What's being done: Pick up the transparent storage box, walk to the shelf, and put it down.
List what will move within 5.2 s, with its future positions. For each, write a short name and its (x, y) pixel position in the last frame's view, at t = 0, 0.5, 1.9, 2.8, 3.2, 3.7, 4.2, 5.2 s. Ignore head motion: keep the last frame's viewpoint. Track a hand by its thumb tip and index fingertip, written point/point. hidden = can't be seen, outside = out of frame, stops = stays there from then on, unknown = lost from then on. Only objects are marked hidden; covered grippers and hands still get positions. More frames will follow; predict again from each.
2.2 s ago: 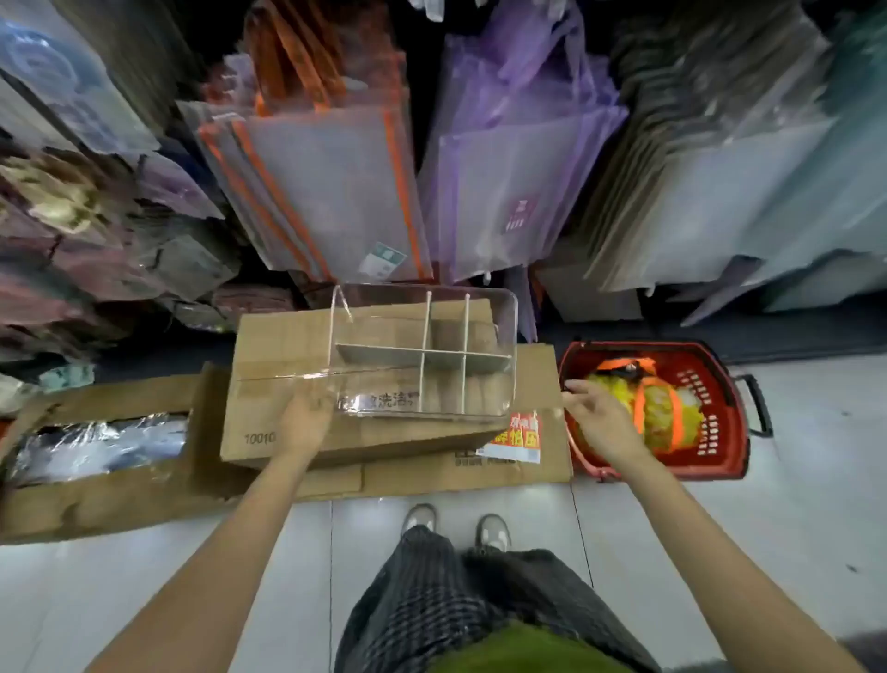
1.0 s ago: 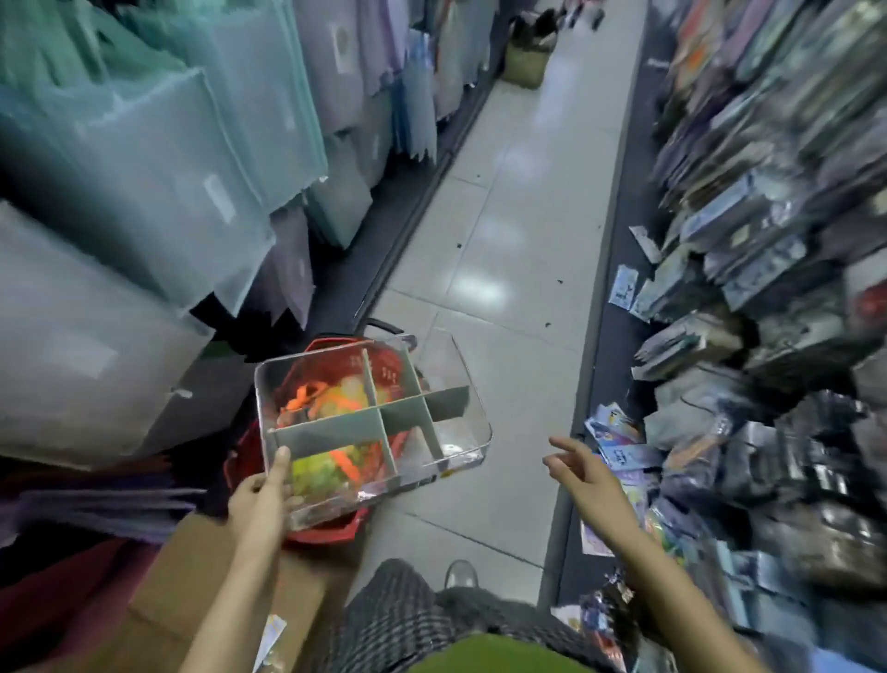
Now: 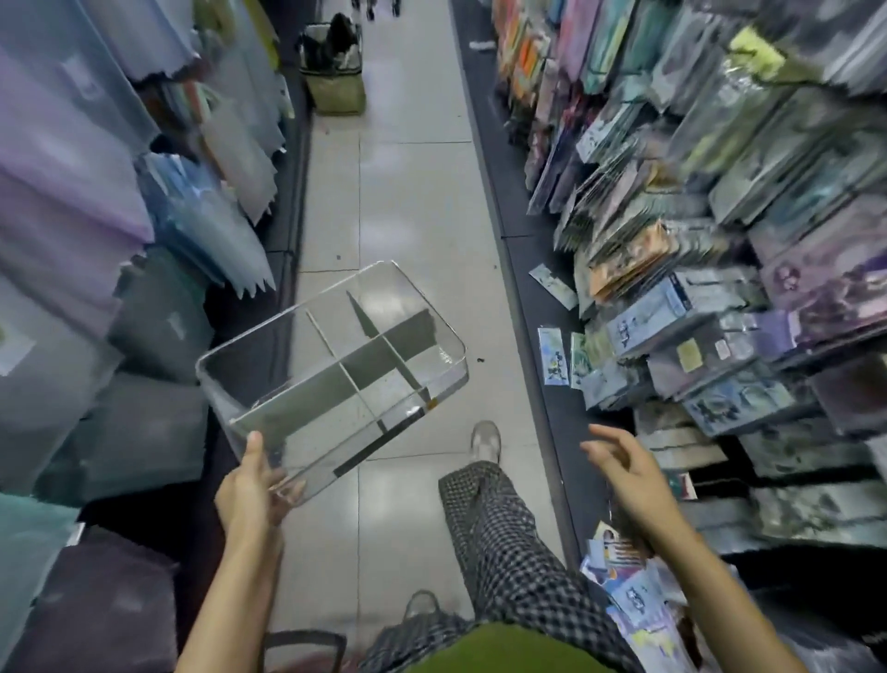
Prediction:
transparent storage box with dividers: (335, 377) (414, 80) outside outside outside outside outside outside
left hand: (256, 433)/(272, 457) (341, 148)/(344, 173) outside outside outside outside outside outside
right hand: (587, 446)/(583, 430) (540, 145)/(536, 143) outside outside outside outside outside outside

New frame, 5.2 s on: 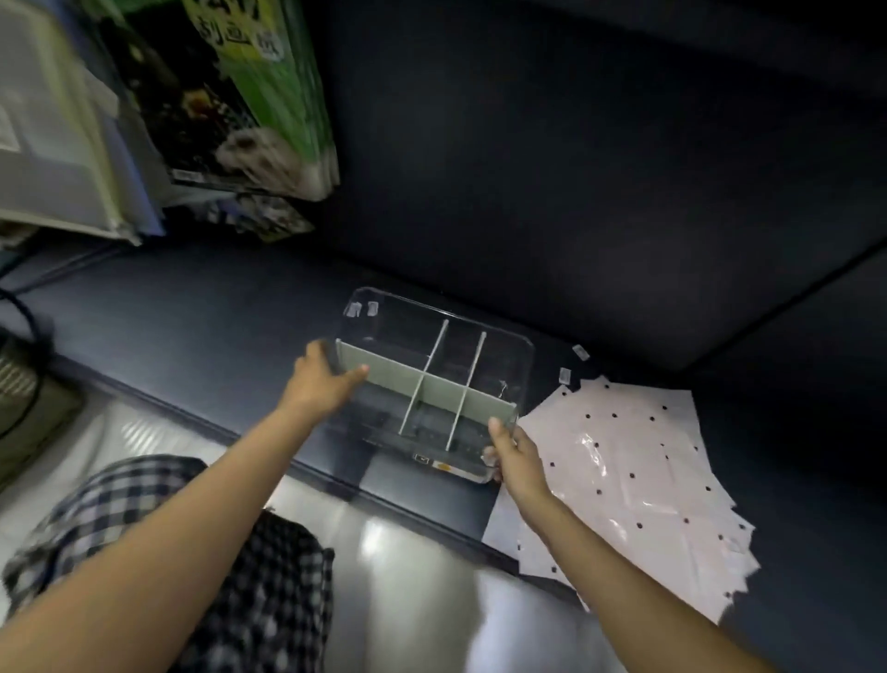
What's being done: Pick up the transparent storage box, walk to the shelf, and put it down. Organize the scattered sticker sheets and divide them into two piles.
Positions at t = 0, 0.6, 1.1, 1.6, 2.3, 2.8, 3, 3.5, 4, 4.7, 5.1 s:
transparent storage box with dividers: (427, 384) (374, 372) (373, 375) (401, 349) stops
loose pile of pink polka-dot bags: (631, 493) (631, 493) (620, 502) (709, 520) (748, 536) (748, 536) (748, 536) (748, 536) (748, 536) (751, 534) (833, 567)
large polka-dot plastic bag: hidden hidden hidden hidden (738, 552) (622, 603) (593, 575) (570, 514) (603, 484) stops
small polka-dot plastic bag: hidden hidden hidden hidden hidden hidden hidden hidden (717, 537) (535, 526) (536, 526)
left hand: (367, 367)/(323, 347) (394, 473)/(400, 421) (443, 486)/(446, 433) (463, 473)/(460, 430) (550, 480)/(552, 463) (546, 529)/(565, 503) (532, 469)/(546, 460) (542, 524)/(541, 468) (615, 528)/(602, 472) (510, 483)/(513, 448) (511, 480)/(521, 454)
right hand: (492, 420)/(487, 433) (435, 429)/(448, 418) (485, 517)/(493, 471) (631, 525)/(616, 485) (707, 528)/(702, 510) (581, 521)/(608, 457) (573, 497)/(599, 521) (674, 497)/(718, 479) (711, 516)/(688, 516) (609, 517)/(604, 477) (694, 524)/(693, 492)

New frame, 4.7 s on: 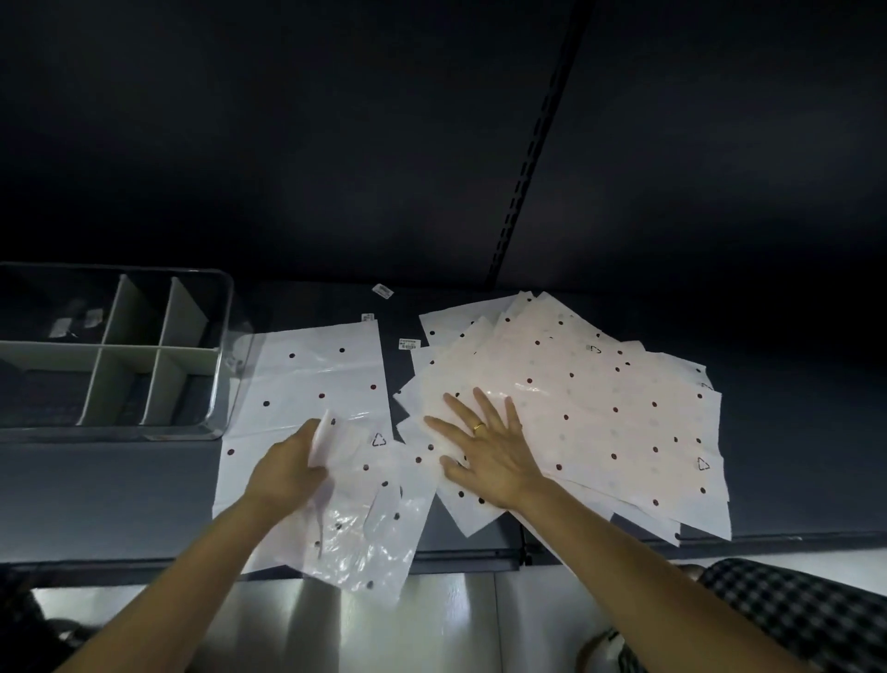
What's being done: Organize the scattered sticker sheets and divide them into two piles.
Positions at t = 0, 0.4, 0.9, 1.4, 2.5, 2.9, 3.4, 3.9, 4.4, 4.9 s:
loose pile of pink polka-dot bags: (565, 413) (651, 415) (659, 417) stops
small polka-dot plastic bag: (363, 502) (358, 502) (441, 427) (452, 433) (452, 433) (452, 433) hidden hidden hidden hidden
large polka-dot plastic bag: hidden hidden hidden (714, 449) (317, 433) (309, 431) (309, 431) (309, 431) (309, 431) hidden
small polka-dot plastic bag: hidden hidden hidden hidden (652, 450) (555, 462) (464, 446) (480, 435) stops
large polka-dot plastic bag: hidden hidden hidden hidden hidden hidden hidden (701, 442) (530, 467) (324, 440)
left hand: (320, 466)/(320, 422) (315, 461)/(324, 426) (405, 400)/(417, 359) (432, 486)/(441, 433) (334, 439)/(336, 388) (369, 475)/(365, 421) (411, 476)/(411, 417) (436, 478)/(414, 424) (506, 494)/(472, 400) (269, 423)/(244, 365)
right hand: (443, 456)/(429, 414) (535, 427)/(530, 394) (474, 403)/(485, 428) (663, 443)/(671, 434) (660, 437)/(661, 434) (521, 402)/(523, 417) (458, 406)/(449, 394) (678, 437)/(679, 436) (500, 388)/(492, 394) (651, 440)/(667, 417)

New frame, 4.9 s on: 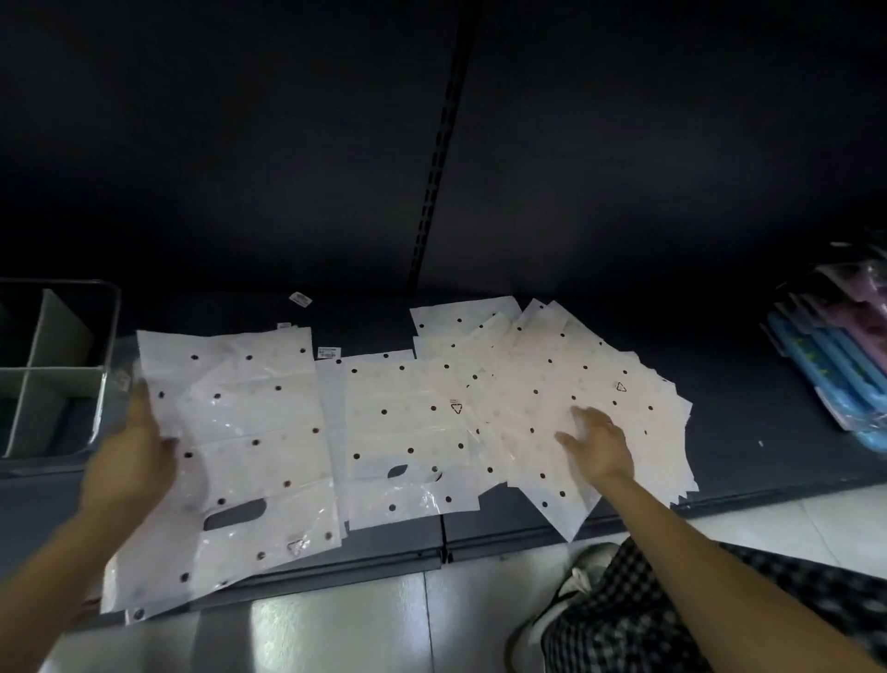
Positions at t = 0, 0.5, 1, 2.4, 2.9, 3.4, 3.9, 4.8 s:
large polka-dot plastic bag: hidden (585, 426) (407, 455) hidden hidden hidden hidden hidden
large polka-dot plastic bag: hidden hidden hidden (229, 464) (194, 469) (194, 469) hidden hidden
large polka-dot plastic bag: hidden hidden hidden hidden (538, 434) (343, 466) (232, 464) (221, 455)
small polka-dot plastic bag: hidden hidden hidden hidden hidden hidden (559, 439) (387, 450)
left hand: (168, 445)/(136, 384) (260, 476)/(252, 426) (393, 440)/(380, 433) (184, 443)/(155, 377) (273, 487)/(271, 443) (332, 447)/(305, 408) (175, 486)/(153, 422) (343, 499)/(321, 440)
right hand: (562, 430)/(576, 409) (582, 425)/(571, 422) (400, 439)/(393, 431) (455, 443)/(474, 405) (521, 441)/(510, 443) (370, 453)/(365, 446) (537, 447)/(539, 438) (404, 432)/(396, 421)

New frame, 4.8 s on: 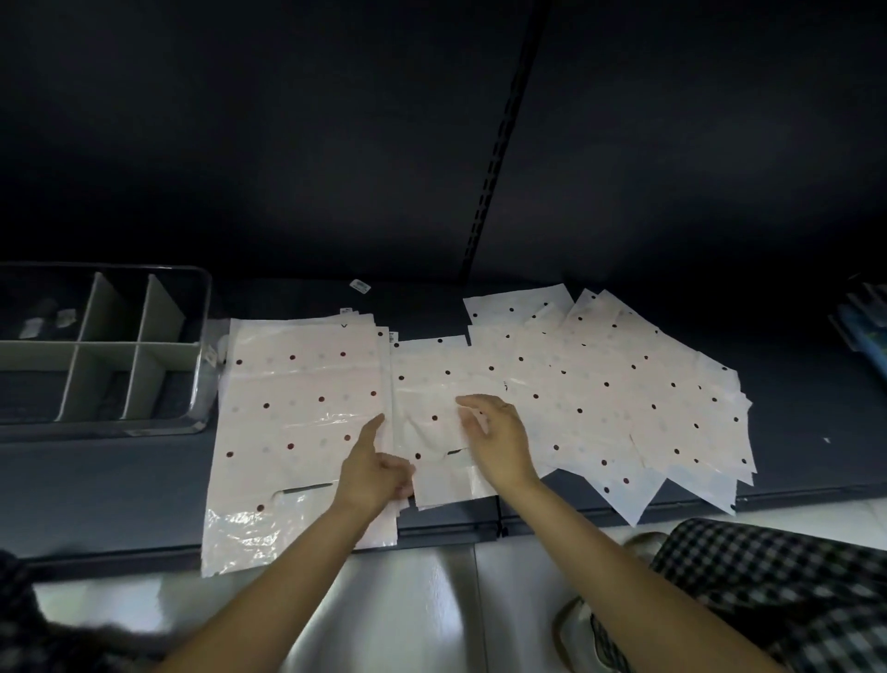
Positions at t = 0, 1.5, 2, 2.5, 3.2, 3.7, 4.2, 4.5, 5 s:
small polka-dot plastic bag: hidden (446, 464) (463, 418) (463, 418) hidden hidden hidden hidden hidden
small polka-dot plastic bag: hidden hidden hidden (622, 386) (457, 422) (455, 417) (479, 403) (473, 411) (473, 411)
left hand: (407, 470)/(385, 416) (420, 413)/(439, 369) (439, 474)/(445, 424) (456, 459)/(457, 416) (444, 402)/(441, 388) (444, 454)/(426, 472) (480, 452)/(467, 466) (484, 497)/(477, 439) (515, 442)/(500, 410)
right hand: (462, 411)/(454, 401) (470, 414)/(469, 421) (587, 388)/(610, 366) (620, 379)/(615, 386) (489, 397)/(482, 399) (499, 351)/(491, 346) (559, 369)/(569, 343) (632, 421)/(639, 399) (585, 361)/(593, 380)

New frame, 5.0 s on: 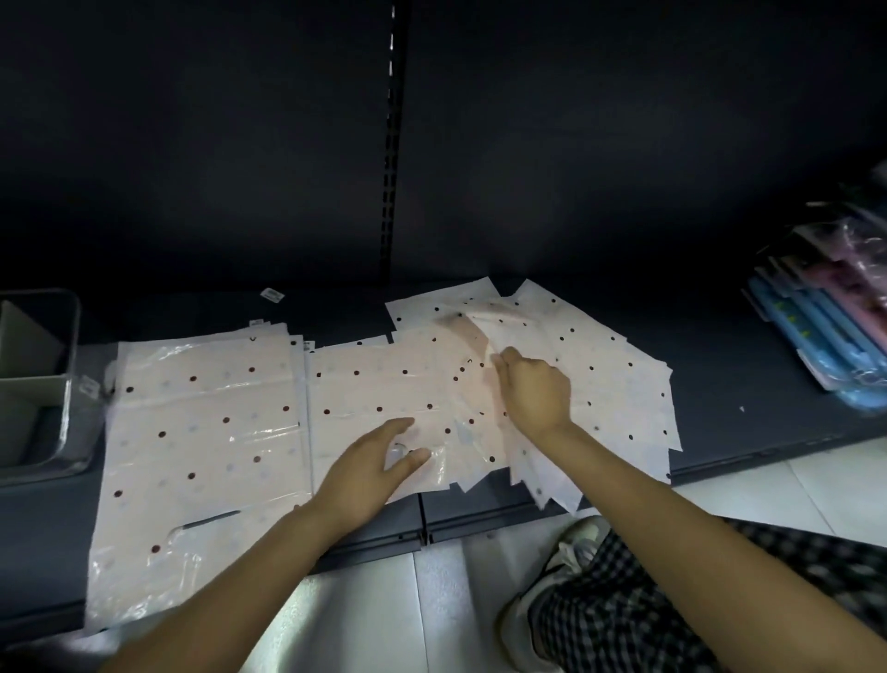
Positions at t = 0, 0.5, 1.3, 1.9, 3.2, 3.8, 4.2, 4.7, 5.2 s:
large polka-dot plastic bag: (541, 389) (461, 426) (208, 472) (195, 458) (195, 458) hidden hidden hidden hidden
small polka-dot plastic bag: hidden hidden (550, 428) (415, 353) (387, 416) (387, 416) (387, 416) hidden hidden
large polka-dot plastic bag: hidden hidden hidden hidden (525, 395) (245, 440) (197, 452) stops
small polka-dot plastic bag: hidden hidden hidden hidden hidden hidden (578, 407) (381, 418) (383, 414)
left hand: (426, 447)/(416, 414) (389, 413)/(398, 420) (183, 452)/(165, 389) (255, 448)/(231, 405) (402, 459)/(397, 421) (191, 428)/(160, 375) (245, 451)/(225, 423) (352, 467)/(348, 424) (390, 490)/(403, 438)
right hand: (501, 355)/(512, 373) (413, 387)/(424, 405) (528, 425)/(563, 405) (440, 327)/(441, 317) (507, 378)/(494, 401) (540, 415)/(554, 386) (577, 400)/(576, 400) (383, 378)/(384, 372) (558, 405)/(569, 385)

